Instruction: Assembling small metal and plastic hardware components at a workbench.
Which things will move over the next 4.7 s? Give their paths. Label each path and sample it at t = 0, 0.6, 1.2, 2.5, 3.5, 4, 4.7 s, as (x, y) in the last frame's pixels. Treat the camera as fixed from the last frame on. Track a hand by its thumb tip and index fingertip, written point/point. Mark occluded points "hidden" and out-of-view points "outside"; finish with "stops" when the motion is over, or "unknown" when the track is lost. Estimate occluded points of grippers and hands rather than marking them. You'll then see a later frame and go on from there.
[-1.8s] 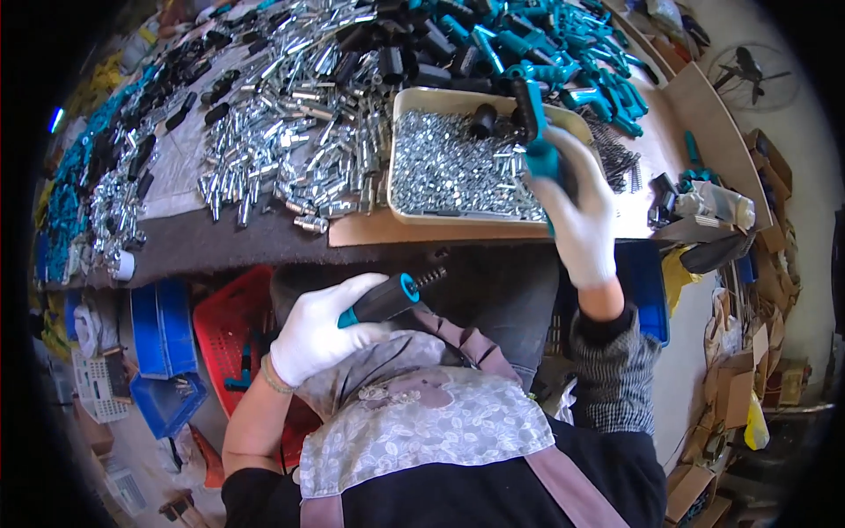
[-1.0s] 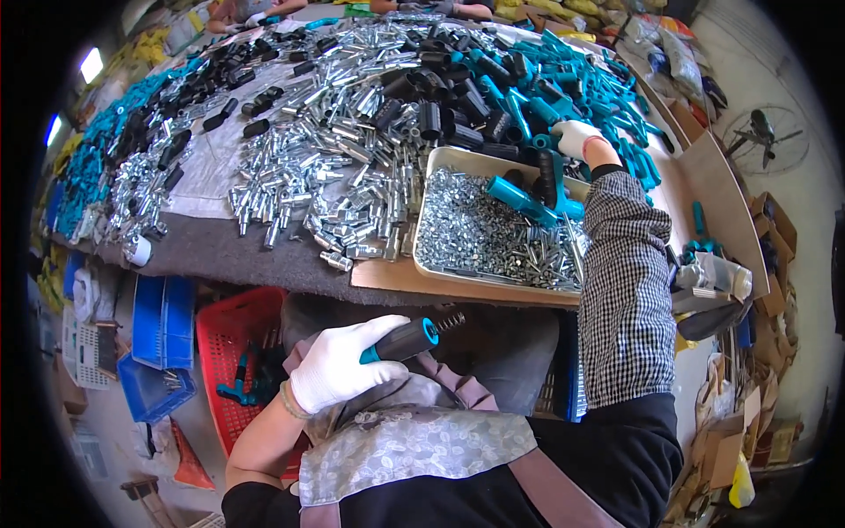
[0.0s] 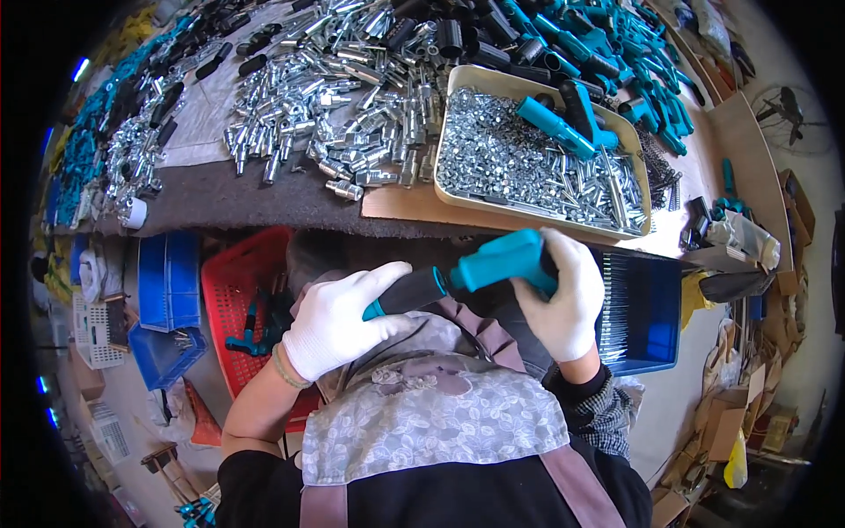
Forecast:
teal barrel with black sleeve and metal core: (409, 292) (401, 342) (398, 339) (379, 312) (410, 292) (405, 294) (421, 289)
teal pistol-grip handle: (512, 260) (498, 295) (499, 325) (461, 306) (477, 348) (495, 330) (520, 303)
small metal nozzle fitting: (272, 168) (272, 168) (272, 168) (272, 168) (272, 168) (269, 159) (345, 253)
left hand: (406, 325)/(402, 268) (386, 371)/(410, 329) (387, 360)/(392, 326) (382, 321)/(384, 292) (213, 237)/(212, 224) (282, 168)/(272, 164) (363, 259)/(357, 238)
right hand: (517, 275)/(540, 227) (475, 344)/(442, 345) (555, 243)/(504, 223) (514, 240)/(478, 240) (418, 322)/(411, 301) (399, 325)/(392, 286) (408, 299)/(406, 254)

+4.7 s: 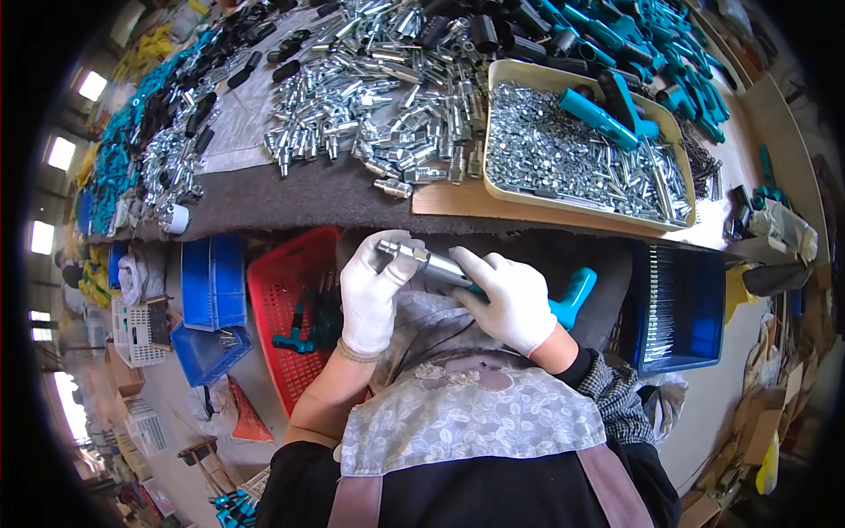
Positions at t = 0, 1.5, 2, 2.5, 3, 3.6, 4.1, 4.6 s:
teal barrel with black sleeve and metal core: (473, 285) (495, 299) (496, 302) (516, 290) (485, 269) hidden hidden hidden
teal pistol-grip handle: (570, 298) (573, 304) (575, 304) (498, 303) (447, 302) (471, 302) hidden hidden
small metal nozzle fitting: (397, 251) (421, 278) (423, 285) (491, 251) hidden hidden hidden hidden
left hand: (415, 257)/(408, 236) (421, 297)/(428, 271) (419, 299)/(434, 289) (446, 317)/(452, 257) (446, 326)/(457, 274) (471, 309)/(466, 282) (477, 293)/(470, 283) (482, 287)/(476, 280)
right hand: (459, 295)/(458, 251) (477, 316)/(470, 285) (476, 316)/(471, 286) (504, 302)/(496, 272) (514, 244)/(509, 240) (481, 235)/(476, 230) (463, 256)/(466, 246) (469, 266)/(470, 255)

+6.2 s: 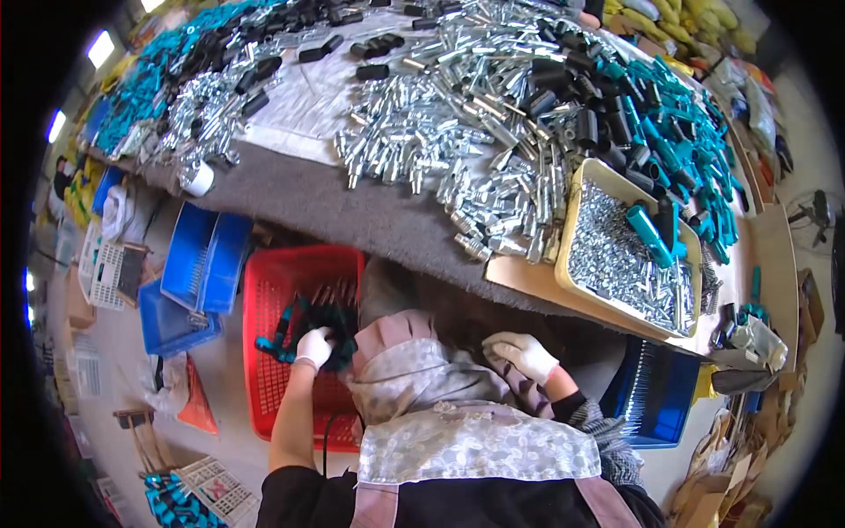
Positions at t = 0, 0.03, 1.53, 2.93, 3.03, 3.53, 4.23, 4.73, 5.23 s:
slotted metal cylinder with spring: hidden hidden (502, 314) (551, 344) (551, 357) (552, 392) (554, 379) (541, 340) (500, 336)
thin metal valve rod: hidden hidden hidden hidden hidden hidden hidden (548, 362) (506, 362)
left hand: (330, 344)/(330, 334) (334, 336)/(334, 327) (497, 298)/(486, 282) (554, 349)/(549, 306) (527, 365)/(544, 336) (543, 402)/(553, 385) (546, 391)/(556, 369) (536, 369)/(533, 328) (490, 359)/(492, 326)
right hand: (496, 347)/(486, 345) (498, 352)/(487, 348) (505, 344)/(511, 323) (578, 378)/(573, 362) (581, 380)/(579, 361) (608, 376)/(605, 367) (629, 402)/(627, 395) (567, 366)/(561, 352) (520, 373)/(513, 358)

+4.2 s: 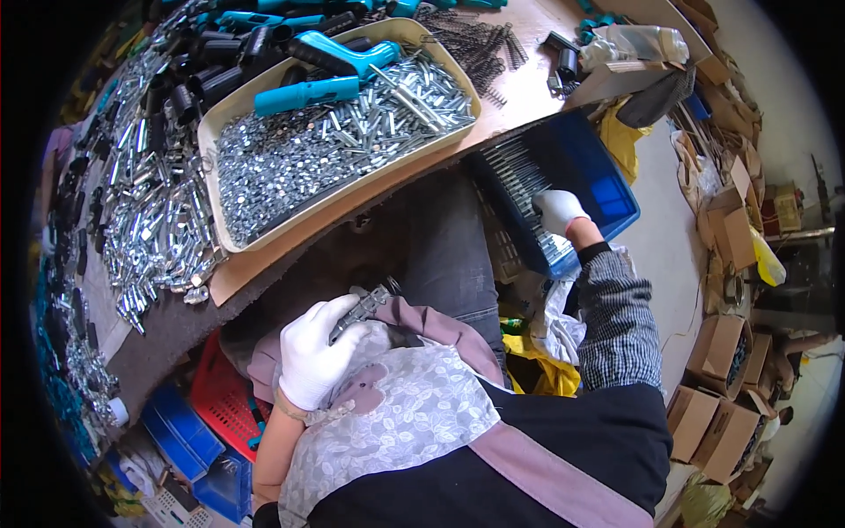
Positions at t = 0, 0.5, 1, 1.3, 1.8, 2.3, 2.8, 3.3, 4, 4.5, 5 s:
slotted metal cylinder with spring: (359, 312) (302, 300) (274, 330) (276, 333) (286, 352) (295, 355) (304, 349) (305, 348) (308, 349) (309, 345) (315, 333)
thin metal valve rod: hidden (330, 308) (308, 337) (311, 339) (349, 276) (351, 288) (336, 309) (335, 311) (333, 321) (327, 322) hidden
left hand: (364, 328)/(351, 302) (317, 330)/(292, 294) (282, 355)/(266, 327) (288, 356)/(267, 327) (294, 369)/(273, 345) (300, 370)/(285, 348) (311, 366)/(296, 342) (313, 367)/(298, 341) (317, 366)/(301, 342) (320, 364)/(307, 339) (321, 352)/(307, 327)
right hand: (545, 213)/(538, 207) (347, 296)/(339, 284) (320, 339)/(315, 326) (320, 337)/(319, 332) (372, 264)/(370, 256) (365, 280)/(364, 269) (347, 312)/(345, 299) (346, 312)/(342, 299) (341, 327)/(338, 309) (320, 310)/(323, 294) (328, 297)/(312, 297)

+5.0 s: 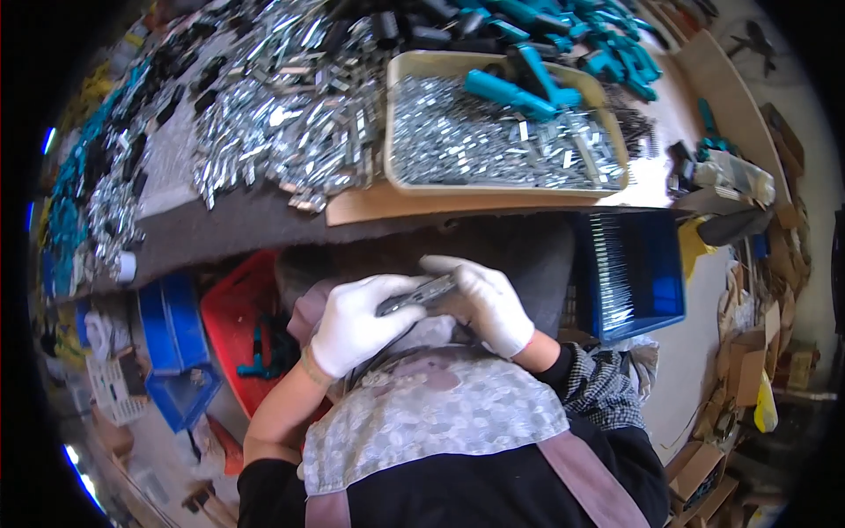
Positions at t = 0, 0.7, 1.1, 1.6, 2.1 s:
teal plastic tube: (508, 95) (508, 95) (492, 87) (475, 278) (429, 317)
slotted metal cylinder with spring: (420, 294) (413, 290) (415, 279) (397, 304) (389, 328)
left hand: (416, 314)/(414, 286) (405, 309)/(401, 285) (405, 300)/(400, 275) (401, 320)/(398, 290) (423, 345)/(423, 296)
right hand: (461, 267)/(426, 262) (563, 78)/(558, 76) (492, 104)/(495, 87) (488, 292)/(476, 251) (443, 322)/(427, 283)

